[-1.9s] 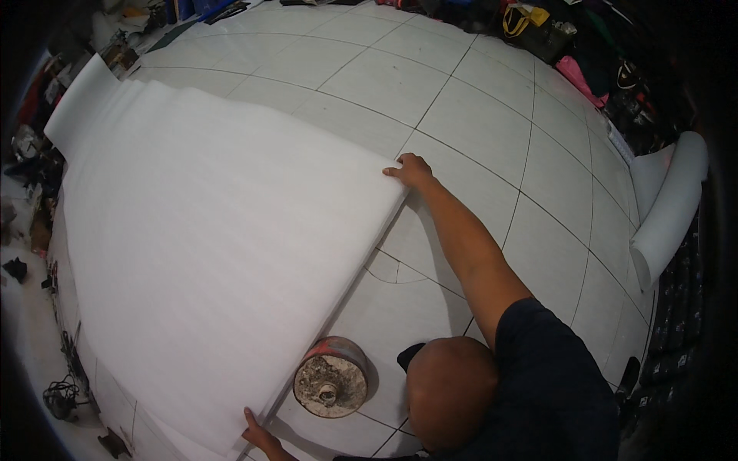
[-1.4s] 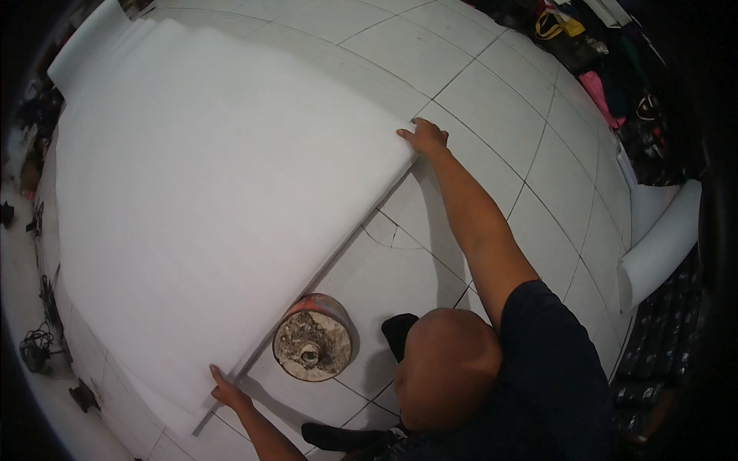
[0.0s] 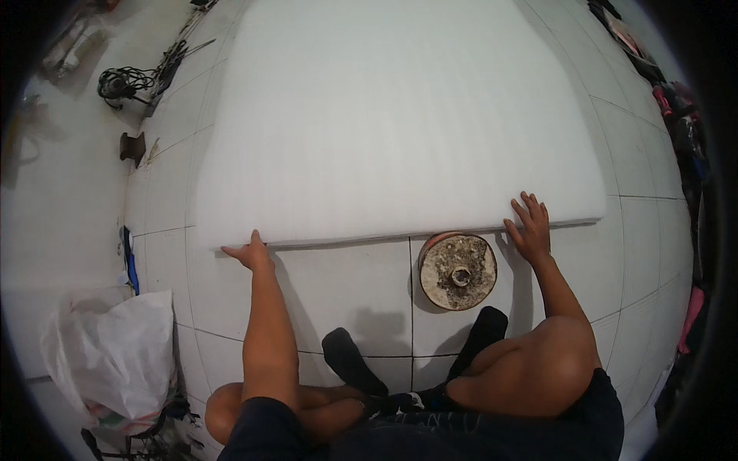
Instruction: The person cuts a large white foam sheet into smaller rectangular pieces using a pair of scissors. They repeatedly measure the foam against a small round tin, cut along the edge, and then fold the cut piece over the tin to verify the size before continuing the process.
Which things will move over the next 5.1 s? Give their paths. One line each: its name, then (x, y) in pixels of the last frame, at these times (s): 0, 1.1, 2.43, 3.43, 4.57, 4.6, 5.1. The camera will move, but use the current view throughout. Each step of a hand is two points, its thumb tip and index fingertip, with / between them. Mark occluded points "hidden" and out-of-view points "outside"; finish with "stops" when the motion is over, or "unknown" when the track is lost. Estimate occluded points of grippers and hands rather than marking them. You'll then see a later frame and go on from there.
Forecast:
large white foam sheet: (392, 104) (417, 83) outside stops
round red tin: (458, 271) (454, 270) (460, 158) stops
left hand: (256, 232)/(225, 247) (382, 244)/(374, 204) (393, 437)/(400, 405) (584, 85)/(562, 97) outside outside outside
right hand: (509, 224)/(516, 202) (446, 283)/(465, 273) (619, 394)/(617, 385) unknown

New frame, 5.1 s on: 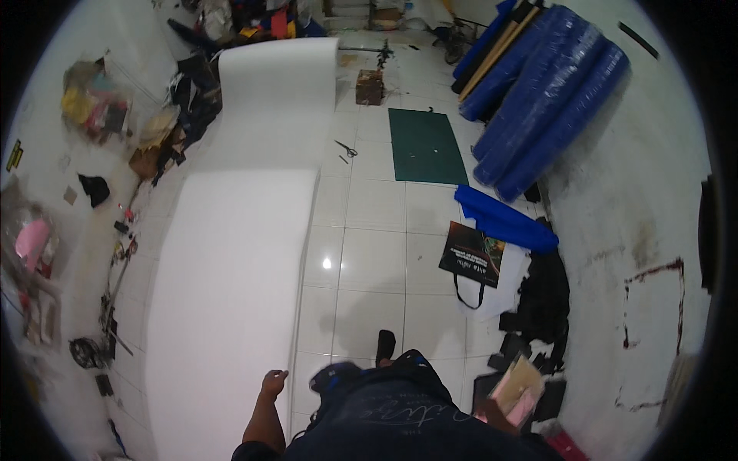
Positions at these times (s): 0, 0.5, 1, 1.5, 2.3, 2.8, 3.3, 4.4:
large white foam sheet: (236, 248) (236, 248) (236, 248) (236, 248) (287, 182) (284, 188) (284, 192) (270, 214)
left hand: (285, 369)/(280, 371) (296, 301)/(291, 310) (313, 180)/(310, 188) (393, 138)/(396, 140) (301, 222)/(307, 232) (301, 221)/(307, 228) (299, 221)/(304, 227) (303, 217)/(315, 224)
right hand: (471, 397)/(473, 403) (387, 182)/(391, 183) (362, 152)/(365, 154) (387, 123)/(391, 125) (316, 159)/(320, 161) (321, 172)/(322, 174) (312, 177)/(308, 177) (317, 179)/(315, 180)

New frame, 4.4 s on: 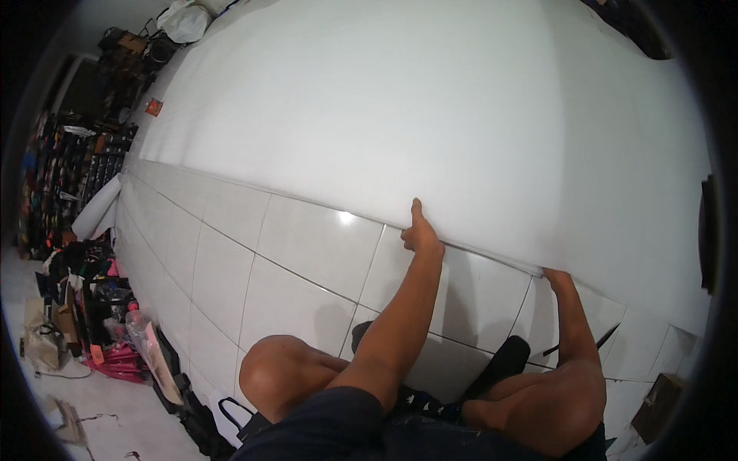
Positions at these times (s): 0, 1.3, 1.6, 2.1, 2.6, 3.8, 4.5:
large white foam sheet: (438, 115) (507, 144) (499, 117) (498, 93) (494, 134) (506, 141) (501, 131)
large black scissors: (604, 338) (604, 338) (604, 338) (604, 338) (596, 349) (547, 324) (549, 299)
left hand: (416, 199)/(413, 227) (415, 200)/(421, 202) (417, 201)/(420, 206) (504, 261)/(514, 212) (498, 261)/(518, 234) (525, 268)/(534, 242) (526, 268)/(532, 255)
right hand: (541, 251)/(545, 246) (555, 281)/(552, 291) (517, 269)/(522, 248) (516, 266)/(516, 255) (580, 351)/(589, 353) (512, 359)/(512, 358) (516, 318)/(510, 323)

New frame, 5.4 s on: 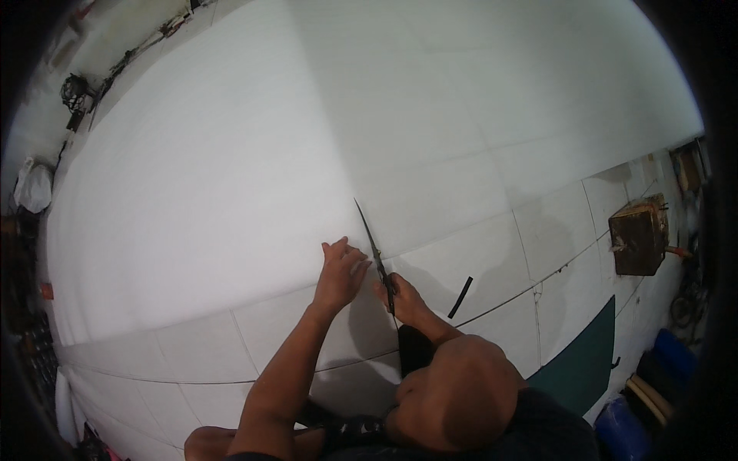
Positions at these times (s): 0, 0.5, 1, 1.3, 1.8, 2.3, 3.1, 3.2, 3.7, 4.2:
large white foam sheet: (294, 156) (281, 150) (282, 147) (283, 139) (278, 136) (289, 135) (305, 121) (300, 116) (295, 99) (302, 98)
large black scissors: (377, 257) (365, 226) (357, 195) (353, 184) (336, 142) (329, 102) (328, 80) (321, 78) (315, 68) (311, 74)
left hand: (364, 266)/(363, 257) (361, 268)/(360, 256) (362, 278)/(362, 259) (361, 281)/(361, 263) (363, 285)/(358, 263) (368, 288)/(364, 267) (311, 147)/(290, 129) (306, 136)/(281, 122) (314, 150)/(288, 131) (318, 170)/(291, 151)
right hand: (375, 284)/(386, 293) (362, 244)/(373, 264) (348, 211)/(363, 238) (342, 204)/(359, 228) (324, 157)/(340, 185) (315, 120)/(333, 144) (311, 101)/(327, 116) (307, 102)/(322, 117) (314, 100)/(326, 120) (310, 107)/(324, 124)

